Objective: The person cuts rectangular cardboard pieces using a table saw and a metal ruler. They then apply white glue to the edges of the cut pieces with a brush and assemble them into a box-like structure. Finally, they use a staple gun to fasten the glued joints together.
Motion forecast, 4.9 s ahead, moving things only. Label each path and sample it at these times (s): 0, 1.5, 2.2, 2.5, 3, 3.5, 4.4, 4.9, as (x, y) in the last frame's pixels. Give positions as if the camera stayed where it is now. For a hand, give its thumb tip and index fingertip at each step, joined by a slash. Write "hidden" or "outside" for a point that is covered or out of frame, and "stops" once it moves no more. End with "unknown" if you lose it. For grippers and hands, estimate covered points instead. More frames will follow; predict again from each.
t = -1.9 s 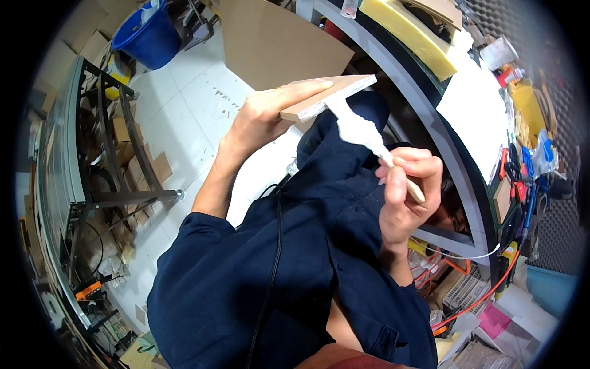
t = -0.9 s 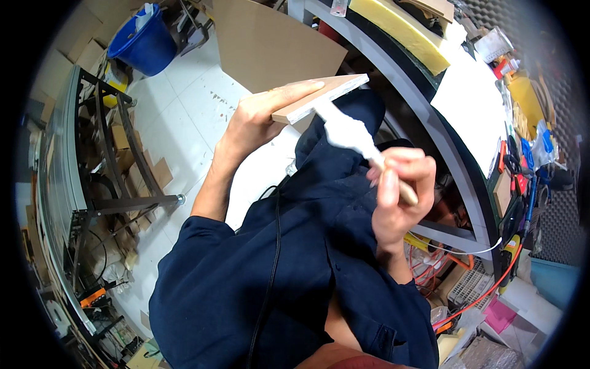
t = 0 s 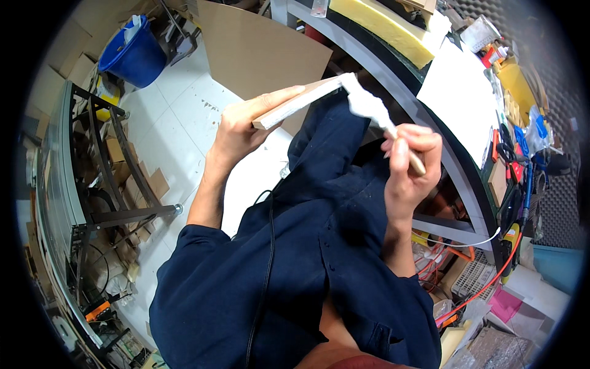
stack of small brown cardboard pieces: (300, 101) (306, 95) (260, 88) (217, 76) (234, 14) outside outside outside
glue brush with wooden handle: (383, 118) (320, 163) (514, 80) (517, 38) (494, 39) (495, 39) hidden hidden
left hand: (285, 113)/(296, 93) (288, 112)/(302, 89) (255, 102)/(252, 84) (184, 67)/(185, 58) outside outside outside outside
right hand: (392, 144)/(401, 142) (338, 186)/(347, 181) (535, 111)/(531, 108) (530, 39)/(527, 42) (509, 37)/(502, 43) (505, 33)/(498, 39) (530, 113)/(530, 114) (530, 247)/(528, 247)

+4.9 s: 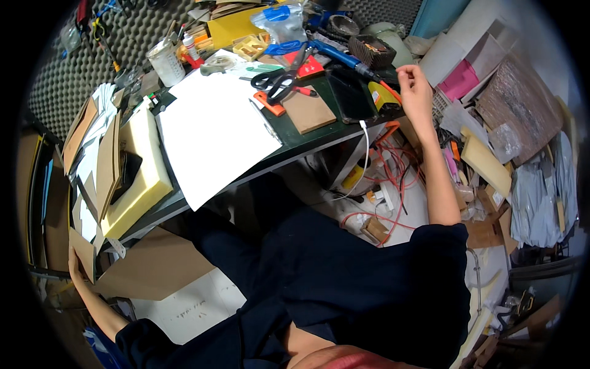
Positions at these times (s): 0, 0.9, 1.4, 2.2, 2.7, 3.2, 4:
black-handled scissors: (279, 81) (279, 81) (286, 70) (93, 21) (96, 19) hidden hidden
left hand: (70, 239)/(82, 243) (163, 131)/(153, 105) (295, 84)/(270, 79) (108, 19)/(94, 27) (109, 16)/(88, 28) outside (405, 117)/(412, 101)
right hand: (401, 71)/(402, 72) (367, 66)/(374, 62) (403, 81)/(407, 74) (420, 79)/(417, 76) (421, 73)/(418, 71) (447, 117)/(448, 109) (435, 117)/(434, 102)

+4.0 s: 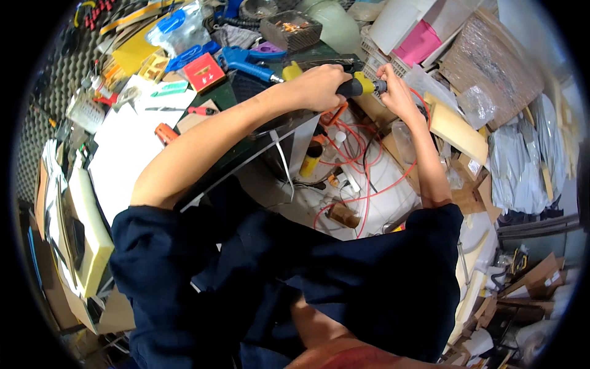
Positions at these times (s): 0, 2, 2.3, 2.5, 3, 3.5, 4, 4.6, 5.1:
yellow and black pneumatic staple gun: (327, 78) (305, 77) (305, 77) (305, 77) (305, 77) (377, 75) (333, 160) (257, 204) (226, 231)

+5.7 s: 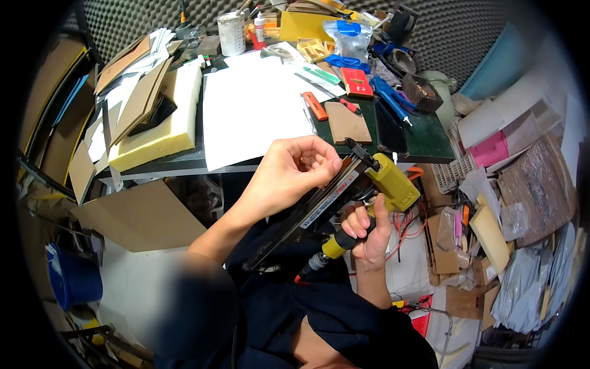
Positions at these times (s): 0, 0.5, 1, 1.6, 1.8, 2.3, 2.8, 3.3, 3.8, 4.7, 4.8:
yellow and black pneumatic staple gun: (365, 192) (363, 190) (385, 192) (368, 194) (367, 193) (433, 208) (439, 156) (423, 137) (429, 138) stops
left hand: (339, 165)/(334, 167) (339, 167)/(338, 160) (285, 197)/(293, 189) (282, 219)/(329, 187) (258, 236)/(324, 195) (297, 221)/(299, 206) (235, 203)/(224, 200) (250, 280)/(246, 281) (214, 204)/(207, 203) (226, 206)/(222, 207) (240, 241)/(234, 239)
right hand: (385, 195)/(359, 186) (383, 195)/(357, 186) (414, 186)/(395, 182) (395, 186)/(380, 177) (396, 184)/(378, 177) (460, 218)/(443, 231) (452, 170)/(450, 148) (440, 156)/(435, 131) (385, 198)/(383, 191) (320, 275)/(327, 273) (319, 270)/(324, 267)

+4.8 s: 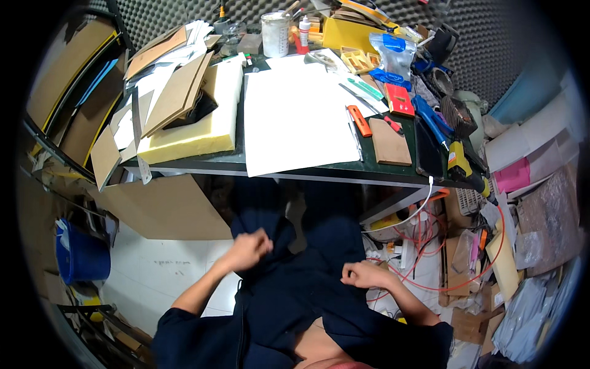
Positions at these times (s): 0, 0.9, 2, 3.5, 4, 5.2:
small cardboard panel with glued edge: hidden hidden hidden hidden (103, 156) (275, 95)
large brown cardboard panel: (174, 93) (174, 93) (174, 93) (174, 93) (174, 93) (374, 103)
small file with red and black handle: (382, 114) (386, 100) outside hidden hidden hidden
left hand: (266, 244)/(261, 241) (279, 200)/(279, 187) (309, 179)/(300, 151) (98, 163)/(101, 170) (90, 162)/(93, 168) (223, 95)/(235, 73)
right hand: (342, 280)/(347, 278) (397, 103)/(400, 99) outside (370, 120)/(369, 107) (202, 76)/(217, 77) (398, 105)/(390, 116)

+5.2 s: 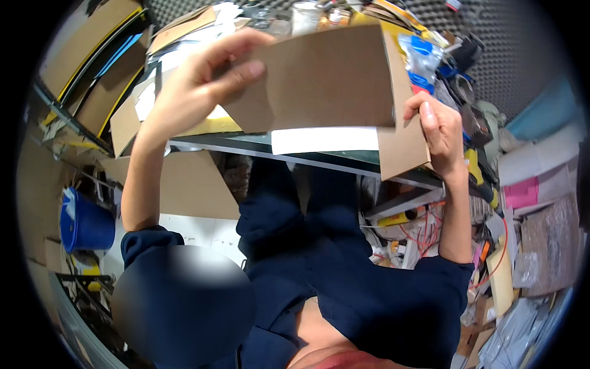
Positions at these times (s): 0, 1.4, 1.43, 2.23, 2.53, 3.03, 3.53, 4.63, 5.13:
small cardboard panel with glued edge: (309, 81) (347, 136) (348, 137) (346, 138) (343, 136) (337, 130) stops
large brown cardboard panel: (402, 101) (415, 125) (415, 125) (408, 129) (403, 126) (398, 123) stops
left hand: (260, 75)/(271, 56) (367, 148)/(372, 123) (373, 153)/(381, 127) (394, 154)/(402, 145) (386, 149)/(393, 141) (380, 142)/(390, 138) stops
right hand: (423, 106)/(413, 115) (415, 112)/(411, 119) (416, 112)/(411, 118) (374, 183)/(386, 168) (367, 176)/(373, 168) (360, 173)/(366, 170) stops

